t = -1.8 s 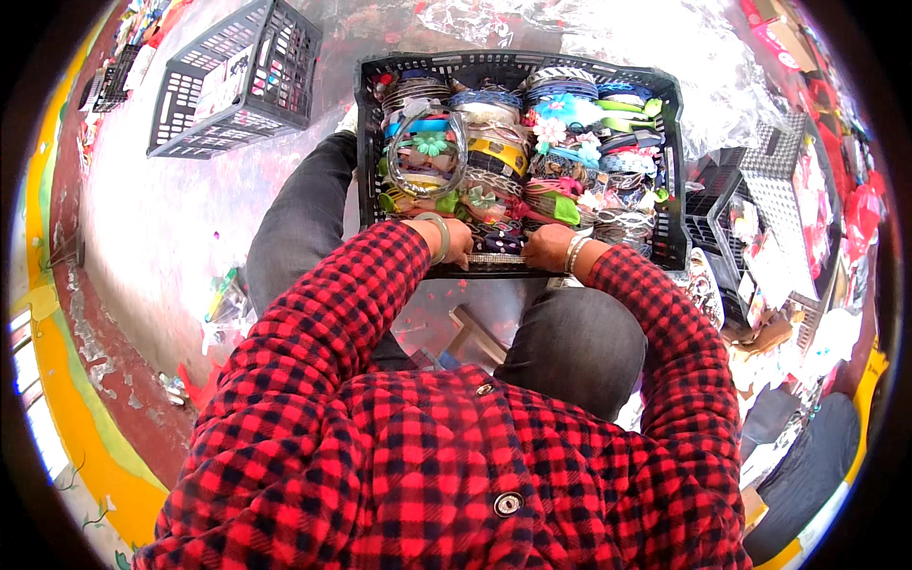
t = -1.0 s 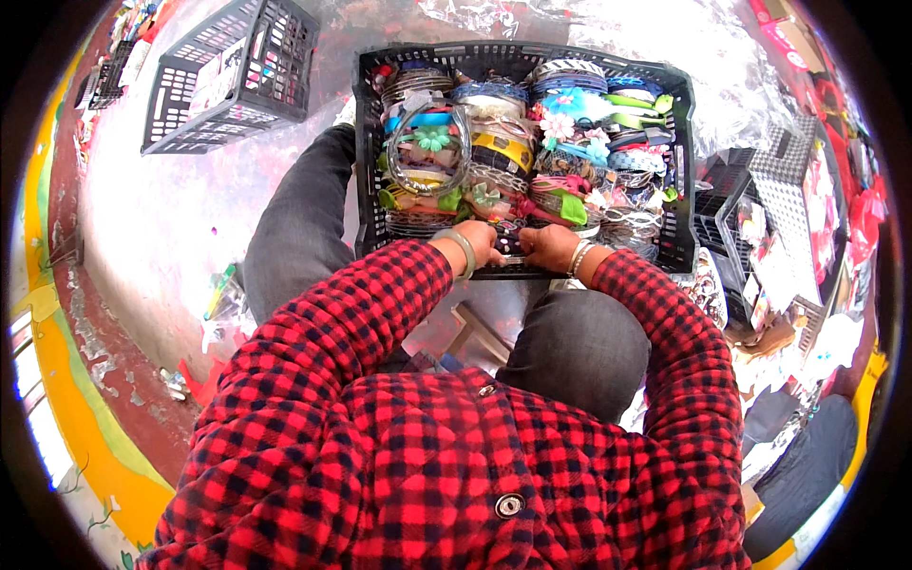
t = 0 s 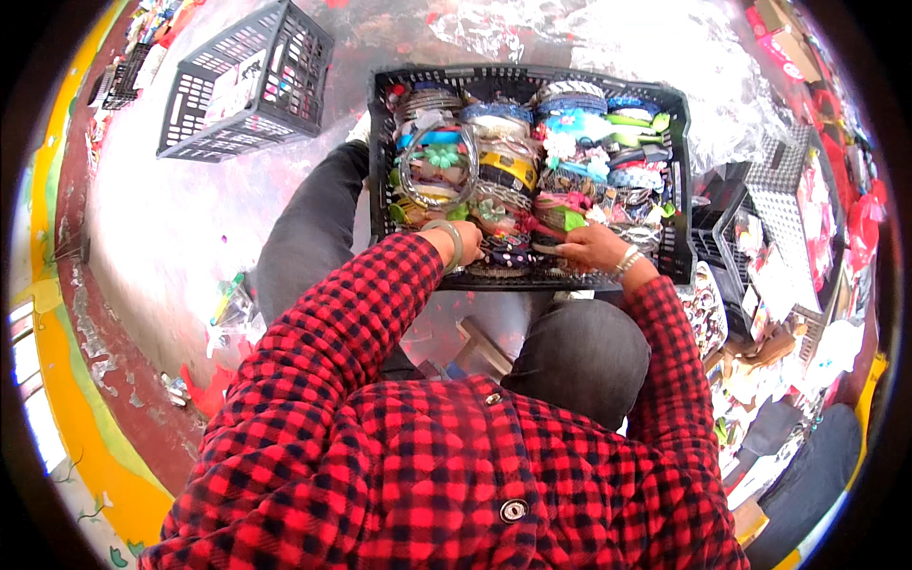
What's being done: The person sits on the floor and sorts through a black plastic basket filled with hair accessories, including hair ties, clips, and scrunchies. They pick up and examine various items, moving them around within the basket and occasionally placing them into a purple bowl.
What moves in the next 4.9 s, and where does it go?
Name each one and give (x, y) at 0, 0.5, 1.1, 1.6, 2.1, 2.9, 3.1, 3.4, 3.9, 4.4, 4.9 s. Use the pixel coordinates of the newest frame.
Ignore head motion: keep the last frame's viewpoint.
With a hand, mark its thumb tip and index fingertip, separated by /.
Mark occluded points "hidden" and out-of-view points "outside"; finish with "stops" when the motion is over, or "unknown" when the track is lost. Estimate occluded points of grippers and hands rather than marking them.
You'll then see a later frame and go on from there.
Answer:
black-and-white patterned headband bundle: (437, 168) (440, 163) (549, 144) (581, 145) (501, 194) (448, 219) (438, 227) (434, 228) (439, 235) (438, 239) (440, 246)
gray headband bundle: (439, 161) (441, 155) (544, 118) (513, 97) (488, 95) stops
left hand: (479, 253)/(469, 247) (434, 205)/(434, 196) (528, 187)/(523, 164) (503, 114)/(499, 121) (456, 203)/(490, 165) (415, 238)/(426, 216) (402, 235)/(418, 217) (396, 224)/(405, 218) (402, 237)/(413, 230) (405, 233)/(406, 230) (410, 249)/(413, 244)
right hand: (559, 249)/(572, 259) (547, 292)/(556, 284) (555, 174)/(554, 180) (596, 192)/(602, 184) (543, 221)/(522, 184) (497, 241)/(504, 228) (486, 242)/(490, 229) (480, 244)/(483, 231) (482, 242)/(484, 232) (476, 248)/(476, 239) (481, 243)/(476, 240)

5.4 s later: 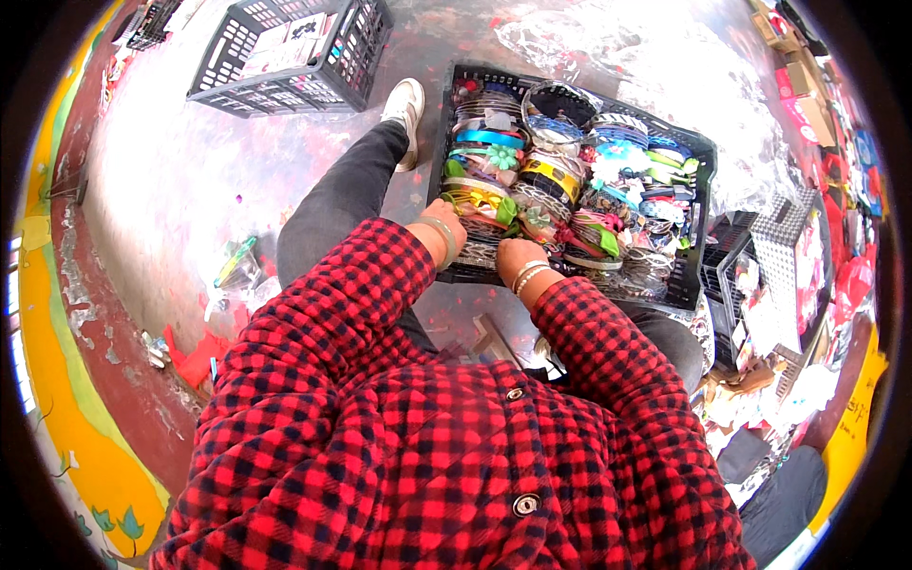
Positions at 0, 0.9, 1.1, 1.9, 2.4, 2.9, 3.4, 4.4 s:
gray headband bundle: (557, 111) (557, 111) (557, 111) (557, 111) (557, 111) (580, 136) (581, 142) (503, 157)
left hand: (442, 251)/(443, 242) (444, 249)/(445, 244) (445, 245)/(445, 238) (471, 254)/(456, 247) (466, 253)/(458, 248) (479, 196)/(468, 196) (476, 179)/(466, 184) (460, 165)/(464, 156)
right hand: (505, 260)/(507, 261) (501, 255)/(505, 252) (486, 253)/(499, 251) (482, 251)/(503, 251) (511, 195)/(520, 194) (572, 167)/(571, 155) (575, 180)/(575, 169) (543, 174)/(546, 164)

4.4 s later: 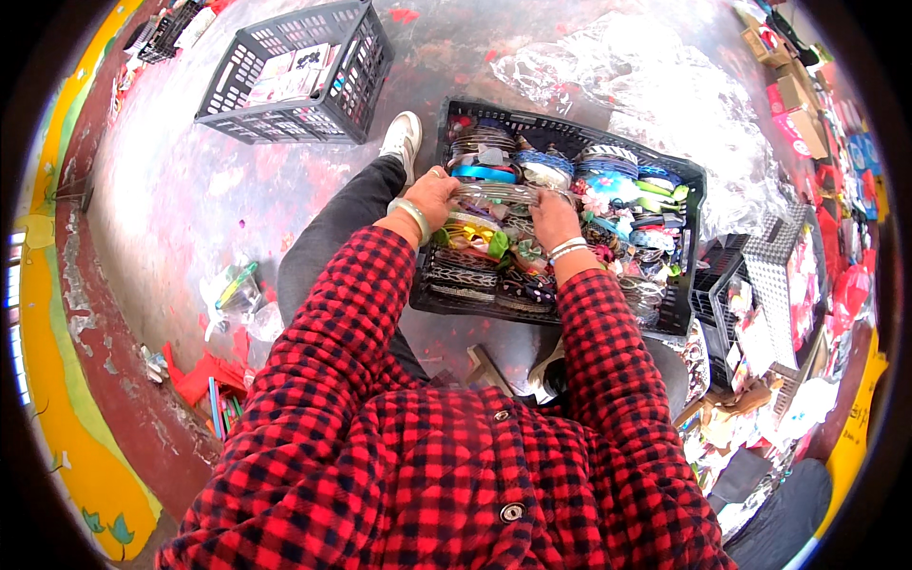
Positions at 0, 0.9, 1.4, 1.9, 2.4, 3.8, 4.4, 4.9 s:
gray headband bundle: (494, 192) (481, 211) (470, 211) (477, 204) (472, 209) (451, 221) (480, 212) (480, 209)
left hand: (453, 200)/(458, 192) (443, 204)/(442, 204) (451, 216)/(445, 205) (470, 226)/(445, 196) (471, 223)/(446, 202) (496, 246)/(487, 221) (471, 242)/(465, 221) (482, 242)/(462, 204)
right hand: (534, 207)/(537, 198) (518, 221)/(518, 220) (466, 211)/(474, 204) (489, 194)/(491, 195) (479, 201)/(480, 199) (454, 204)/(460, 205) (499, 193)/(494, 186) (488, 241)/(496, 212)

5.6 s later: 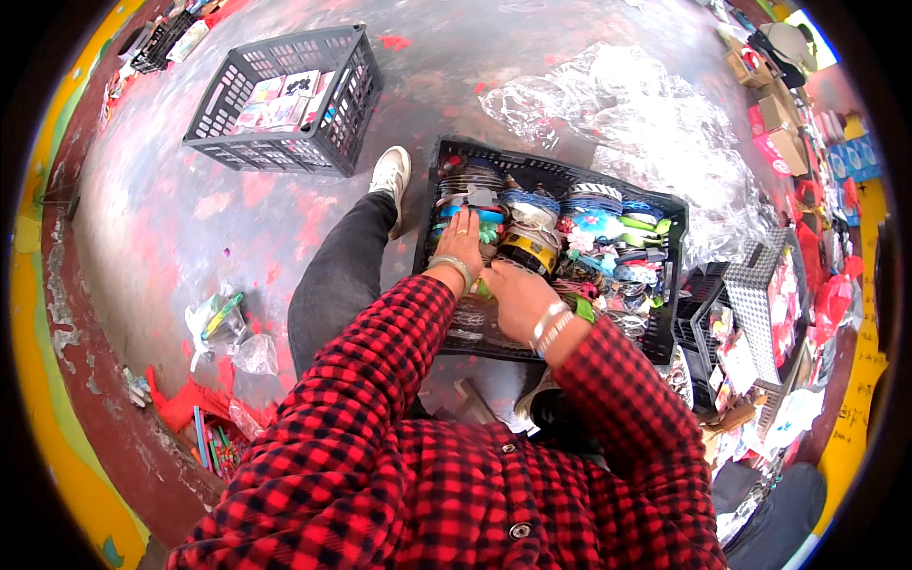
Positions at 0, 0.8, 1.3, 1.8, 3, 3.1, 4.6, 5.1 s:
left hand: (474, 248)/(470, 212) (478, 244)/(475, 208) (476, 247)/(474, 212) (476, 304)/(489, 297) (483, 370)/(497, 362) (496, 387)/(513, 379) (679, 433)/(680, 431) (688, 401)/(685, 390)
right hand: (499, 302)/(488, 279) (507, 351)/(490, 331) unknown

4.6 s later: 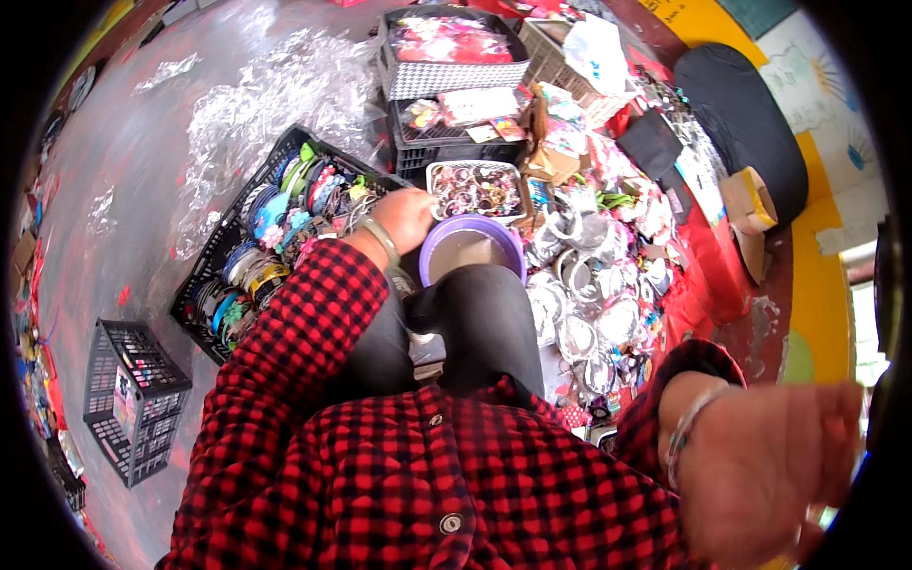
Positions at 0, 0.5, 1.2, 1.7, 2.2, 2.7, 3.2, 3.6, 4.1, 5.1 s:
wet white cloth: (476, 254) (476, 254) (476, 254) (472, 270) (458, 285) (501, 246) (503, 239) hidden hidden hidden
left hand: (426, 208)/(432, 204) (387, 194)/(381, 194) (411, 159)/(392, 173) (453, 163)/(449, 179) (458, 160)/(453, 176) (485, 186)/(486, 204) (488, 221)/(498, 230) (481, 232)/(486, 230) (484, 229)/(499, 235) (482, 205)/(493, 210)

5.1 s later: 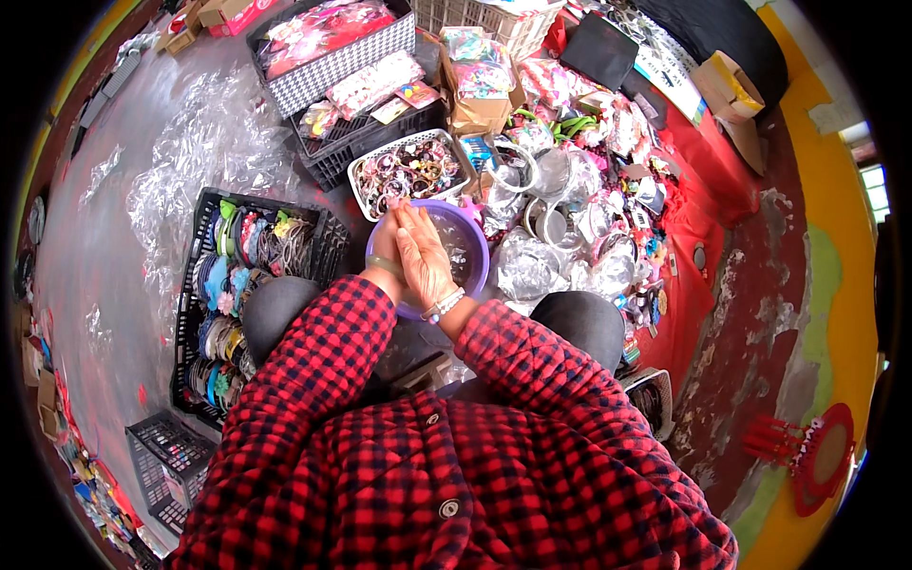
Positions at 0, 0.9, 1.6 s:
left hand: (394, 205)/(413, 201) (414, 217)/(432, 218) (402, 214)/(419, 217)
right hand: (404, 232)/(404, 210) (429, 217)/(431, 200) (415, 238)/(412, 217)

